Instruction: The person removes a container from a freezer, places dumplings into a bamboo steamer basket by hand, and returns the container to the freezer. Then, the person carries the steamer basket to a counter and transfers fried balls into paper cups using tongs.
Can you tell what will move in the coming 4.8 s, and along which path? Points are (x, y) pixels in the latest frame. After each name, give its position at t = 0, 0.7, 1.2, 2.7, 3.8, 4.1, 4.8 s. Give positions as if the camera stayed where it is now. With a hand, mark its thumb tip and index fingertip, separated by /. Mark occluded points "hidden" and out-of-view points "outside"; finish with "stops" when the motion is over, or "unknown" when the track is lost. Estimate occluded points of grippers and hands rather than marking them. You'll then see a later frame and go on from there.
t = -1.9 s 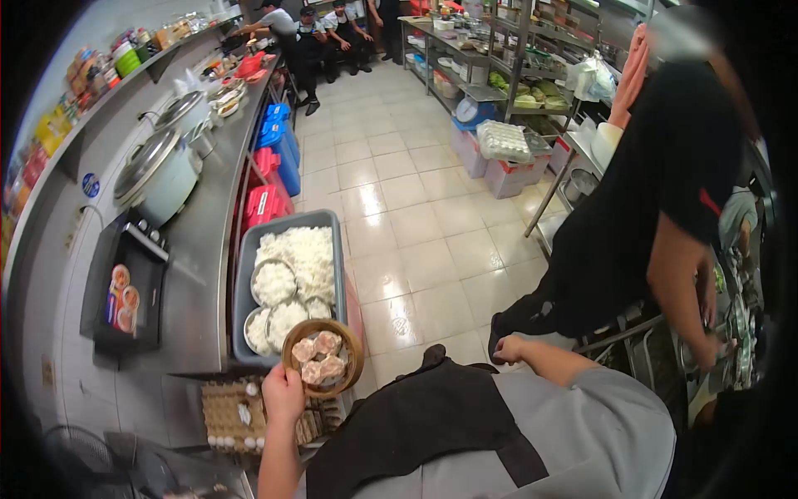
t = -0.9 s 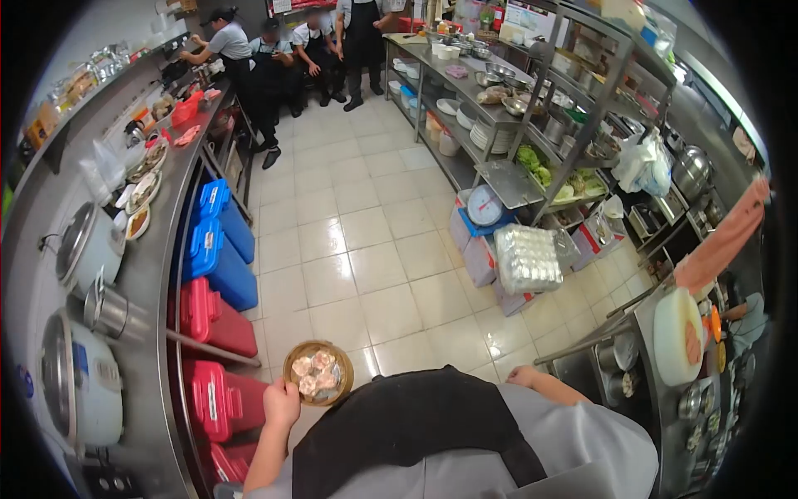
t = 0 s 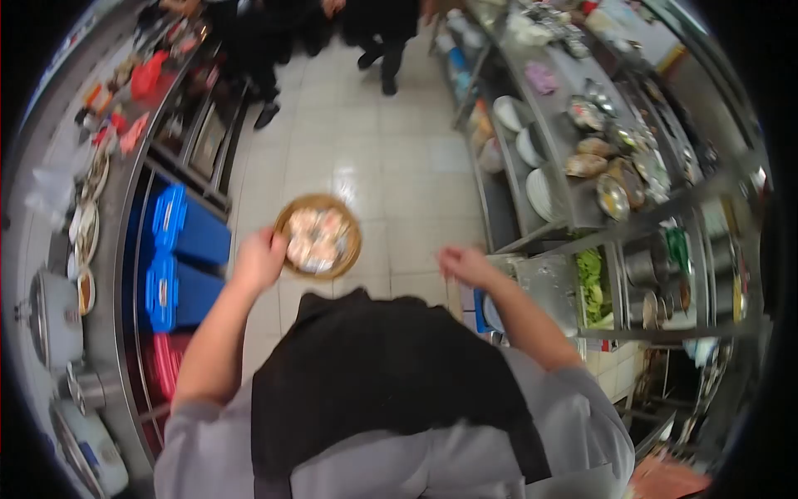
bamboo steamer basket with dumplings: (318, 237) (457, 72) (576, 64) (597, 79) stops
purple cloth: (540, 77) (540, 77) (540, 77) (486, 12) (481, 10) stops
left hand: (279, 235)/(278, 240) (436, 44)/(429, 51) (394, 70)/(384, 75) outside outside outside outside
right hand: (438, 256)/(441, 265) (482, 68)/(485, 75) (579, 61)/(576, 66) (480, 8)/(484, 10) (483, 5)/(481, 5) (482, 5)/(481, 6) outside

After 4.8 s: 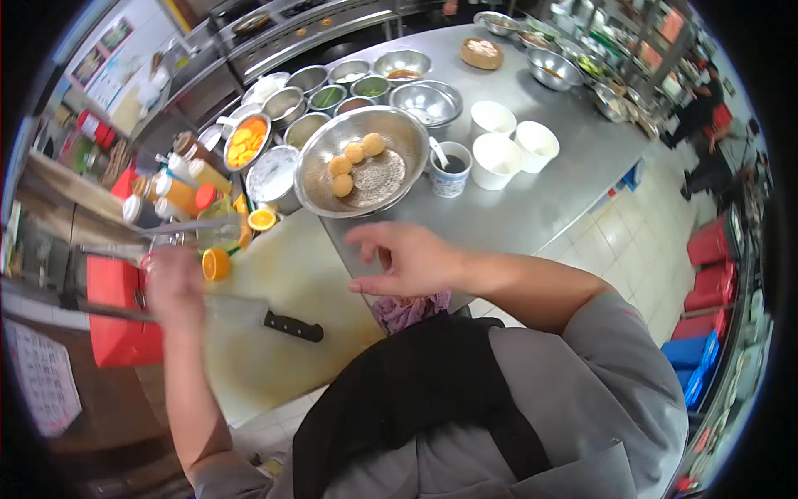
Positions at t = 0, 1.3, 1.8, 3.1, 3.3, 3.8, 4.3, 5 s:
metal tongs: (187, 227) (460, 97) (538, 138) (542, 134) (506, 102) (359, 169) (537, 133) (363, 138)
golden fried ball: (373, 145) (422, 102) (490, 158) stops
golden fried ball: (354, 152) (354, 152) (354, 152) (508, 154) (510, 164) stops
golden fried ball: (342, 185) (342, 185) (342, 185) (342, 185) (342, 185) (340, 187) (504, 146) (502, 157)
left hand: (185, 263)/(183, 245) (239, 330)/(223, 323) stops
right hand: (362, 285)/(355, 249) (492, 107)/(486, 92) (546, 154)/(543, 139) (561, 143)/(555, 125) (534, 111)/(523, 90) (388, 164)/(375, 152) (562, 146)/(555, 131) (395, 130)/(389, 115)

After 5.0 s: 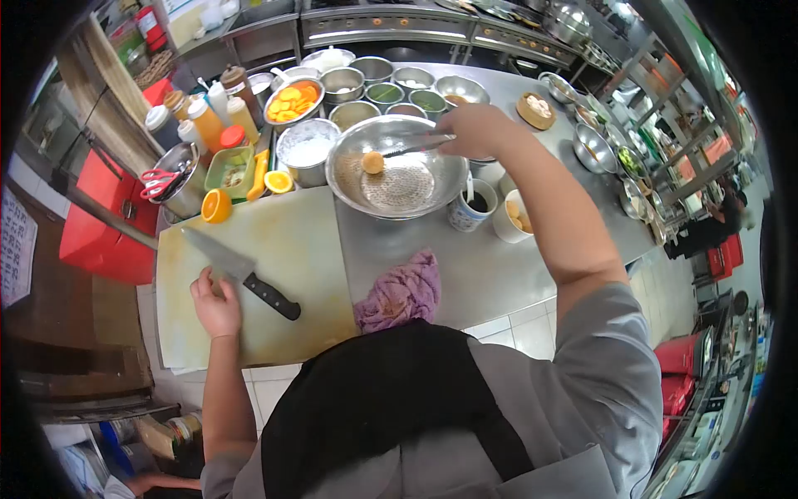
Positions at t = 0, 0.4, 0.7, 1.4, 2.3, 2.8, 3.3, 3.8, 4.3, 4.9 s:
metal tongs: (418, 146) (451, 143) (585, 202) hidden hidden hidden (37, 190) hidden hidden hidden
golden fried ball: (373, 162) (407, 146) (530, 192) hidden hidden hidden hidden hidden hidden hidden
left hand: (221, 281)/(208, 268) (220, 280)/(209, 267) (223, 279)/(211, 266) (297, 278)/(281, 241) (89, 103)/(73, 96) unknown
right hand: (447, 151)/(445, 135) (478, 154)/(474, 137) (579, 215)/(581, 205) (477, 233)/(458, 200) (487, 245)/(486, 212) (504, 248)/(510, 221) (466, 309)/(468, 292) (466, 323)/(465, 309) stops

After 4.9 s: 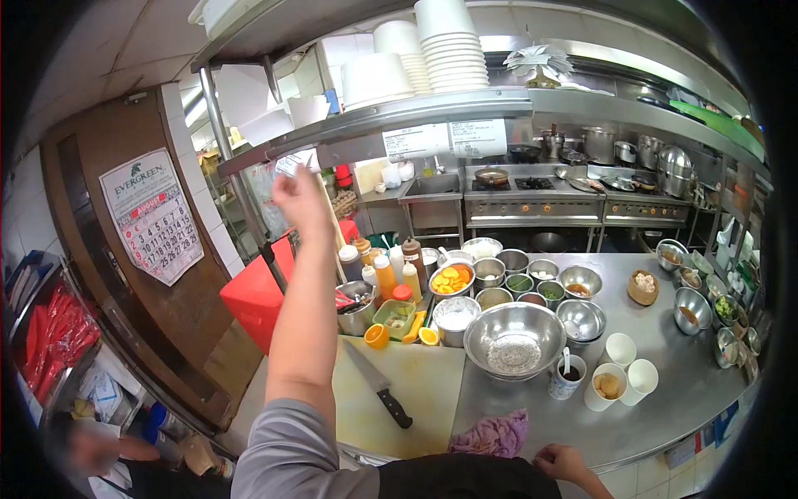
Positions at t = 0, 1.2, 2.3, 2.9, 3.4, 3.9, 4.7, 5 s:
white paper cup: (605, 387) (605, 387) (605, 387) (605, 387) (605, 387) (604, 391) outside hidden
white paper order ticket: (297, 163) (373, 159) (345, 154) (348, 152) hidden hidden hidden hidden
left hand: (298, 167)/(285, 171) (363, 165)/(370, 169) (341, 154)/(348, 157) (328, 194)/(352, 203) (420, 396)/(424, 403) (480, 440)/(478, 444) (507, 493)/(510, 492) outside
right hand: (536, 462)/(541, 458) (537, 460)/(542, 459) (536, 457)/(542, 456) (537, 458)/(543, 458) (602, 438)/(602, 445) (620, 395)/(613, 406) unknown

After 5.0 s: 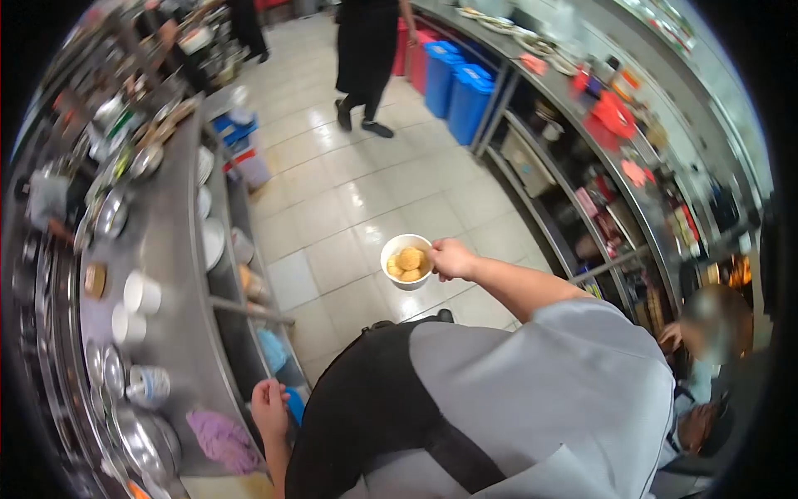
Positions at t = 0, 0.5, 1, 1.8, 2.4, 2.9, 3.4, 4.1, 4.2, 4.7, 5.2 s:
white paper cup: (408, 261) (564, 188) (655, 211) hidden hidden hidden hidden hidden hidden hidden hidden
left hand: (273, 382)/(276, 383) (354, 339)/(352, 343) (372, 297)/(370, 303) (355, 370)/(350, 382) (299, 345)/(309, 356) (281, 300)/(291, 307) (282, 313)/(296, 321) (338, 273)/(352, 273) (335, 264)/(352, 266) (302, 269)/(316, 271) (314, 261)/(326, 253)
right hand: (430, 253)/(429, 263) (574, 195)/(570, 203) (659, 216)/(654, 217) (521, 224)/(521, 227) (394, 151)/(399, 153) (248, 99)/(250, 101) (118, 21)/(116, 23) unknown

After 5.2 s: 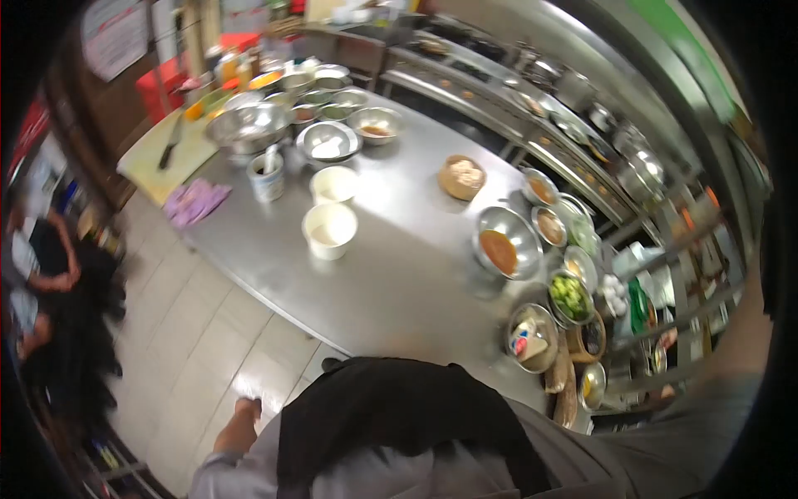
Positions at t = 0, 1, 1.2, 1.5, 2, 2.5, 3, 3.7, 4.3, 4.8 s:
empty bamboo steamer basket: hidden (452, 291) (420, 297) (420, 297) (393, 302) (272, 244) (282, 220) stops
left hand: (259, 401)/(257, 414) (254, 388)/(250, 393) (249, 413)/(245, 420) (250, 458)/(243, 463) (254, 437)/(249, 439) (189, 444)/(188, 449) (205, 447)/(200, 450) (150, 421)/(150, 427) (140, 393)/(141, 399) (144, 361)/(143, 368)

